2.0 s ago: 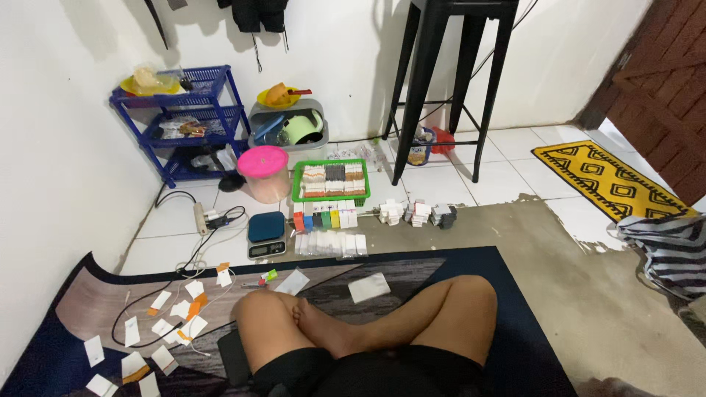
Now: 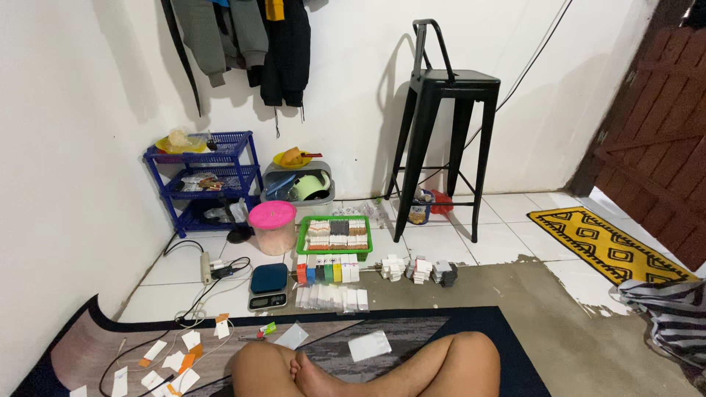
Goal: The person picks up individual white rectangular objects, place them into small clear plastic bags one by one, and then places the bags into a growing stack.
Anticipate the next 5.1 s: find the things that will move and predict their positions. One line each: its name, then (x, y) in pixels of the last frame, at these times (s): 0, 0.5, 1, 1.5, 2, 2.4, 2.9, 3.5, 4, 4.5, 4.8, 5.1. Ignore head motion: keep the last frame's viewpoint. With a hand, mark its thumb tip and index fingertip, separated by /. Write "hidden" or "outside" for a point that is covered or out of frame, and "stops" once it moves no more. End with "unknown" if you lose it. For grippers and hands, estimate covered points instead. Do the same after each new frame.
small clear plastic bag: hidden hidden hidden (367, 338) (358, 318) (353, 310) (358, 312) (359, 316) (352, 301) (346, 305) stops
bundle of white cards: hidden hidden hidden hidden hidden hidden hidden (391, 272) (372, 272) (352, 290) (362, 285) (356, 288)

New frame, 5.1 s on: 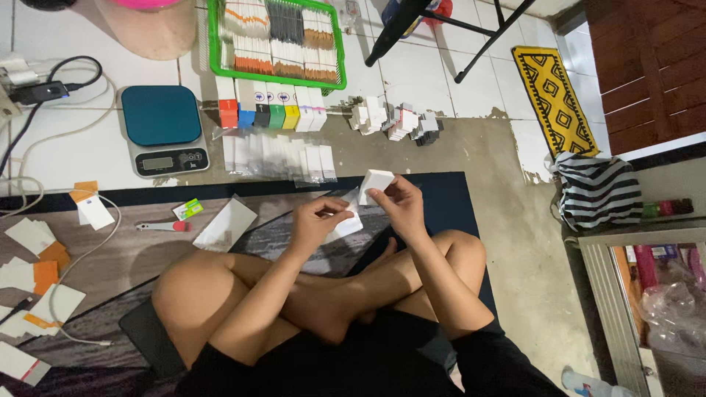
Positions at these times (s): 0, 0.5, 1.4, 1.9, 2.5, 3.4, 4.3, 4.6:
small clear plastic bag: (349, 202) (346, 206) (345, 210) (345, 213) (341, 219) (342, 203) stops
bundle of white cards: (375, 186) (365, 194) (360, 199) (356, 196) (341, 224) (340, 211) stops
left hand: (354, 211)/(344, 209) (353, 214)/(342, 213) (351, 210)/(346, 207) (345, 209)/(343, 202) (341, 204)/(338, 201) (337, 200)/(325, 191) (342, 204)/(338, 205) (338, 205)/(335, 205)
right hand: (367, 190)/(374, 187) (364, 194)/(366, 192) (356, 201)/(363, 198) (352, 203)/(354, 195) (351, 202)/(348, 202) (344, 212)/(344, 213) (353, 208)/(348, 209) (344, 206)/(342, 208)

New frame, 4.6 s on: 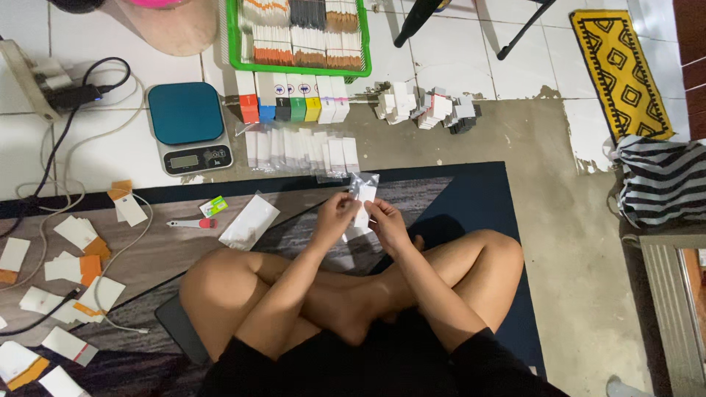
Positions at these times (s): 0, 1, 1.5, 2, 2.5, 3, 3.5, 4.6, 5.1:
small clear plastic bag: (363, 198) (358, 149) (361, 155) stops
bundle of white cards: (364, 205) (361, 155) stops
bundle of white cards: hidden hidden hidden hidden (398, 101) (403, 204) (553, 244) (523, 322) (428, 220)
left hand: (359, 204)/(356, 203) (325, 178)/(327, 176) (322, 177)/(325, 178) (321, 180)/(328, 180) (326, 177)/(333, 179) (346, 201)/(344, 202) (366, 289)/(351, 286) (530, 335)/(524, 314) (423, 227)/(425, 222)
right hand: (366, 204)/(363, 206) (361, 151)/(363, 156) (360, 155)/(367, 145) (412, 113)/(412, 109) (396, 107)/(406, 101) (410, 208)/(412, 207) (537, 249)/(545, 246) (526, 333)/(525, 319) (439, 223)/(439, 216)

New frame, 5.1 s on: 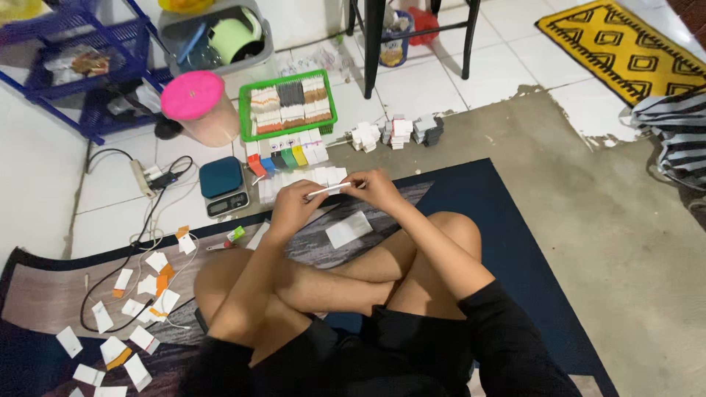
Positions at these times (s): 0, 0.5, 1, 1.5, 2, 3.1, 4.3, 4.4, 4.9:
bundle of white cards: (330, 189) (336, 200) (339, 206) (339, 205) (340, 207) (349, 201) stops
small clear plastic bag: hidden hidden hidden hidden hidden (346, 226) (333, 204) stops
left hand: (325, 193)/(327, 190) (329, 202)/(328, 204) (328, 213)/(328, 211) (327, 210)/(328, 209) (331, 204)/(331, 203) (336, 223)/(328, 219) (328, 206)/(327, 205) (327, 202)/(328, 202) (322, 193)/(326, 206)
right hand: (342, 190)/(341, 185) (346, 200)/(346, 198) (346, 205)/(345, 201) (348, 205)/(346, 203) (346, 205)/(346, 202) (349, 204)/(352, 205) (344, 203)/(346, 202) stops

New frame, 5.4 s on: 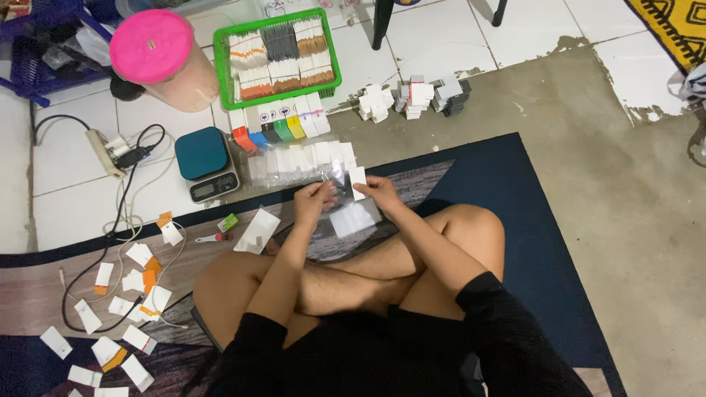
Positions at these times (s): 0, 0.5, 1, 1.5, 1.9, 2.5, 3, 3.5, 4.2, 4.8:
bundle of white cards: (359, 183) (362, 174) (354, 180) (355, 195) (351, 200) (340, 210) (341, 212) (348, 202) (362, 178) (348, 155)
small clear plastic bag: (338, 183) (346, 187) (347, 195) (351, 198) (349, 200) (341, 205) (342, 207) (348, 197) (362, 174) (348, 155)
left hand: (332, 184)/(332, 185) (349, 194)/(344, 192) (349, 191)/(348, 187) (346, 193)/(347, 189) (346, 192)/(348, 189) (340, 188)/(341, 187) (339, 188)/(339, 186) (344, 194)/(342, 193) (328, 171)/(329, 174) (314, 164)/(313, 164)
right hand: (355, 185)/(357, 184) (355, 177)/(357, 173) (349, 186)/(350, 180) (355, 177)/(355, 169) (354, 176)/(347, 170) (348, 200)/(347, 196) (347, 198)/(346, 194) (354, 186)/(356, 173) (364, 177)/(366, 177) (356, 159)/(356, 150)

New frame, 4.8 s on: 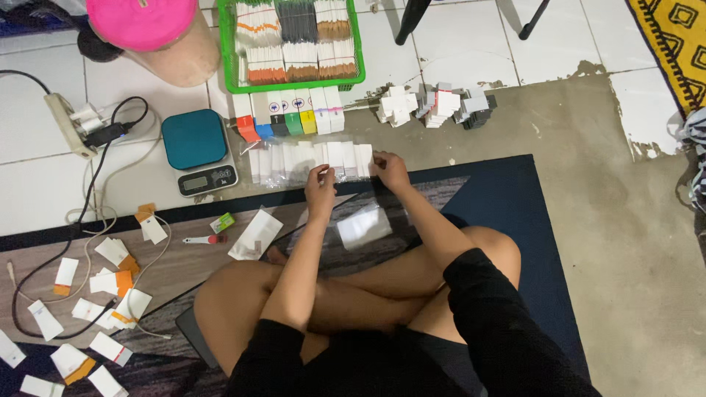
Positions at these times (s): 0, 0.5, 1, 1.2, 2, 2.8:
small clear plastic bag: hidden (366, 222) (363, 216) (364, 211) (366, 193) (359, 186)
left hand: (333, 171)/(331, 170) (345, 220)/(339, 220) (353, 220)/(351, 219) (353, 213)/(351, 208) (354, 179)/(354, 182) (356, 169)/(353, 169)
right hand: (373, 165)/(373, 156) (390, 196)/(388, 189) (377, 218)/(375, 215) (380, 205)/(379, 204) (376, 184)/(377, 183) (403, 101)/(400, 92)

